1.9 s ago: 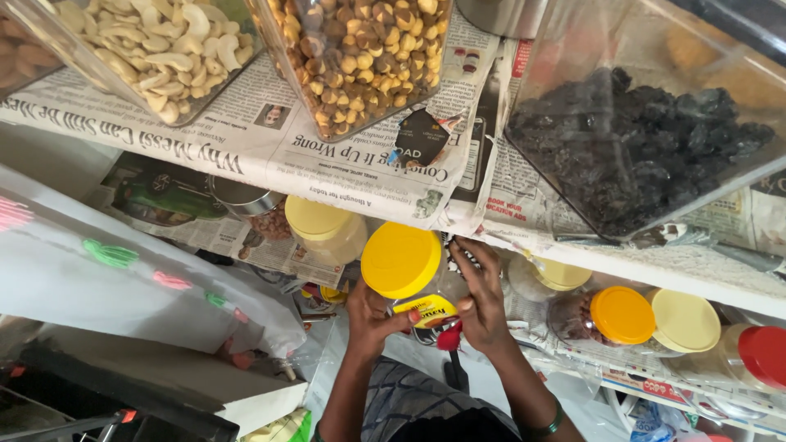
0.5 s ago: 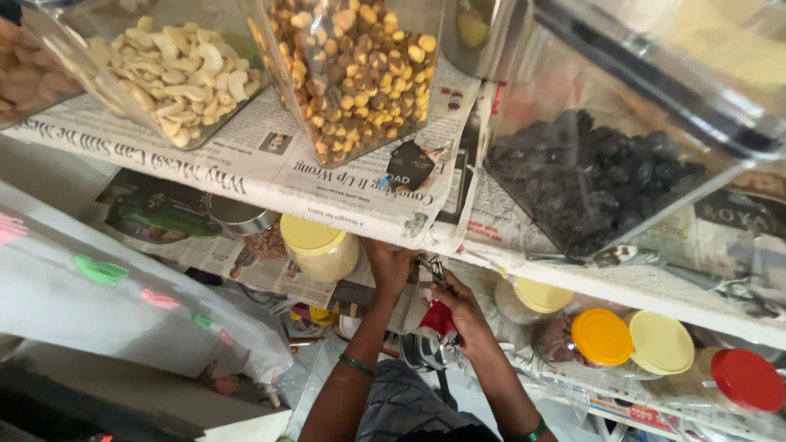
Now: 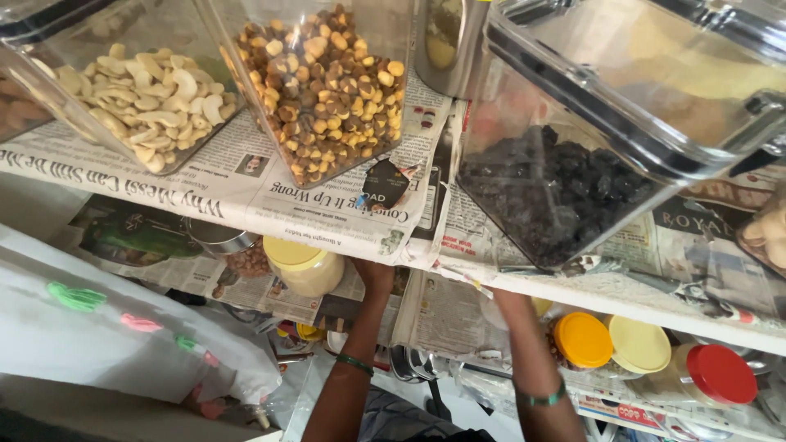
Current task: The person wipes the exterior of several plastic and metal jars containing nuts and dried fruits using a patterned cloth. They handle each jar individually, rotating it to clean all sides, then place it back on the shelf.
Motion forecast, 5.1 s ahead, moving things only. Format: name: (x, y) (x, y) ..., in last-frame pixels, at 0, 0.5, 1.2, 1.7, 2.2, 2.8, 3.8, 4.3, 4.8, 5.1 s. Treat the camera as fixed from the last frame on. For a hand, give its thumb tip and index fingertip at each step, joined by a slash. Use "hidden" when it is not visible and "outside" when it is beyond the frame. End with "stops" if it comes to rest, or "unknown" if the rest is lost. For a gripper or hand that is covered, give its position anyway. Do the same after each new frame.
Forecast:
black, white and red patterned cloth: hidden hidden (426, 297) (396, 296) (426, 306) (395, 296) (436, 322) (451, 363) (434, 367) (431, 322)
green-labelled jar with pale yellow lid: hidden hidden (411, 306) (405, 311) (414, 305) (412, 298) (401, 318) (411, 328) (414, 315) (401, 317)
left hand: (392, 239)/(370, 224) (425, 274)/(371, 254) (440, 326)/(391, 278) (424, 333)/(388, 281) (439, 333)/(391, 283) (433, 332)/(395, 282) (403, 338)/(369, 288) (387, 347)/(381, 295) (394, 328)/(381, 291) (405, 341)/(376, 292)
right hand: (481, 265)/(479, 251) (482, 227)/(479, 216) (461, 324)/(417, 284) (417, 335)/(393, 296) (465, 344)/(422, 308) (427, 326)/(392, 297) (453, 318)/(436, 284) (476, 307)/(452, 286) (460, 321)/(450, 291) (439, 332)/(434, 301)

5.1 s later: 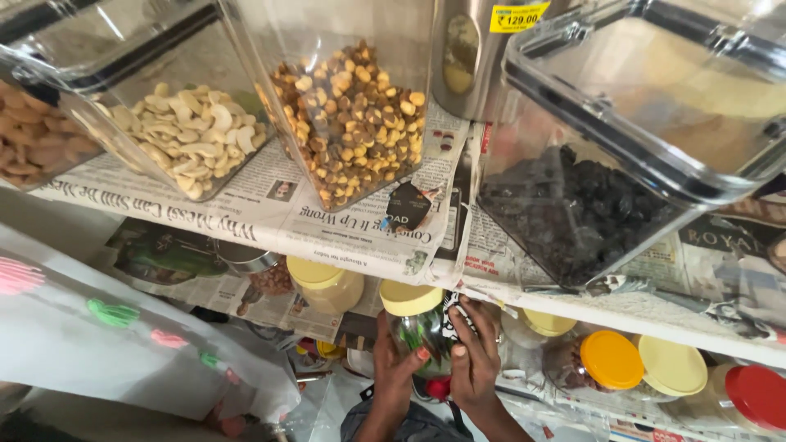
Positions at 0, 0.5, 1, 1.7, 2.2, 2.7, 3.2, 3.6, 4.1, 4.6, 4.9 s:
black, white and red patterned cloth: (452, 331) (468, 318) (449, 323) (438, 326) (448, 324) (443, 322) (463, 358) (450, 378) (464, 352) (498, 363) (521, 370)
green-labelled jar with pale yellow lid: (421, 325) (431, 330) (419, 327) (408, 326) (420, 333) (411, 342) (417, 334) (413, 319) (406, 308) (396, 298) hidden
small clear jar with pale yellow lid: (538, 327) (538, 327) (538, 327) (538, 327) (538, 327) (538, 327) (538, 327) (538, 327) (538, 327) (507, 330) (490, 331)
left hand: (426, 349)/(396, 300) (418, 343)/(397, 300) (429, 350)/(406, 301) (427, 363)/(400, 304) (419, 361)/(398, 305) (414, 373)/(400, 313) (418, 368)/(402, 319) (443, 359)/(414, 320) (434, 331)/(373, 290) (424, 298)/(367, 275) (445, 328)/(390, 299)
right hand: (460, 341)/(454, 310) (480, 330)/(470, 299) (459, 340)/(453, 310) (448, 352)/(438, 323) (461, 346)/(450, 317) (462, 344)/(446, 314) (479, 321)/(456, 305) (465, 336)/(453, 315) (460, 325)/(462, 303) (509, 325)/(509, 310) (505, 316)/(517, 308)

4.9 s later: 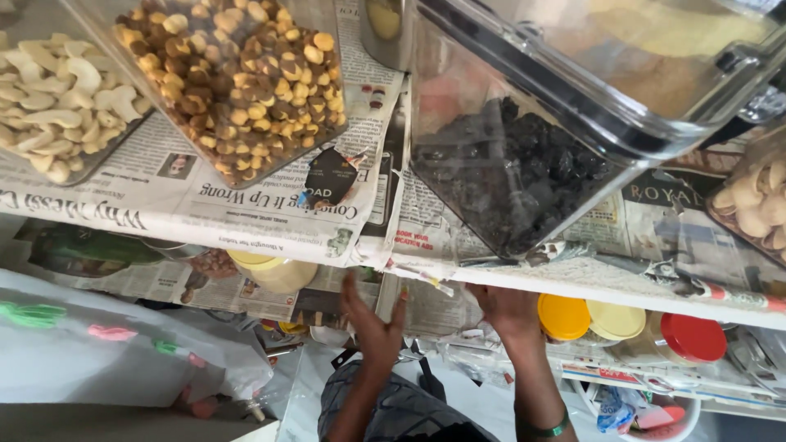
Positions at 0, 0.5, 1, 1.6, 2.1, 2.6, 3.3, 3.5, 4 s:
black, white and red patterned cloth: (484, 331) (447, 304) (435, 310) (419, 317) (456, 314) (448, 315) (433, 317) (459, 313) (437, 310)
small clear jar with pale yellow lid: (449, 300) (420, 305) (416, 308) (412, 306) (418, 306) (414, 309) (416, 306) (423, 303) (413, 297)
left hand: (408, 298)/(349, 274) (448, 328)/(407, 278) (445, 327)/(402, 275) (443, 326)/(407, 279) (452, 327)/(411, 279) (443, 327)/(407, 279) (438, 325)/(405, 280) (447, 326)/(397, 276) (435, 320)/(397, 278)
right hand: (466, 281)/(478, 272) (445, 317)/(438, 294) (442, 327)/(422, 287) (462, 352)/(424, 315) (478, 334)/(457, 300) (436, 327)/(417, 293) (479, 358)/(439, 320) (492, 342)/(458, 302) (446, 326)/(436, 296)

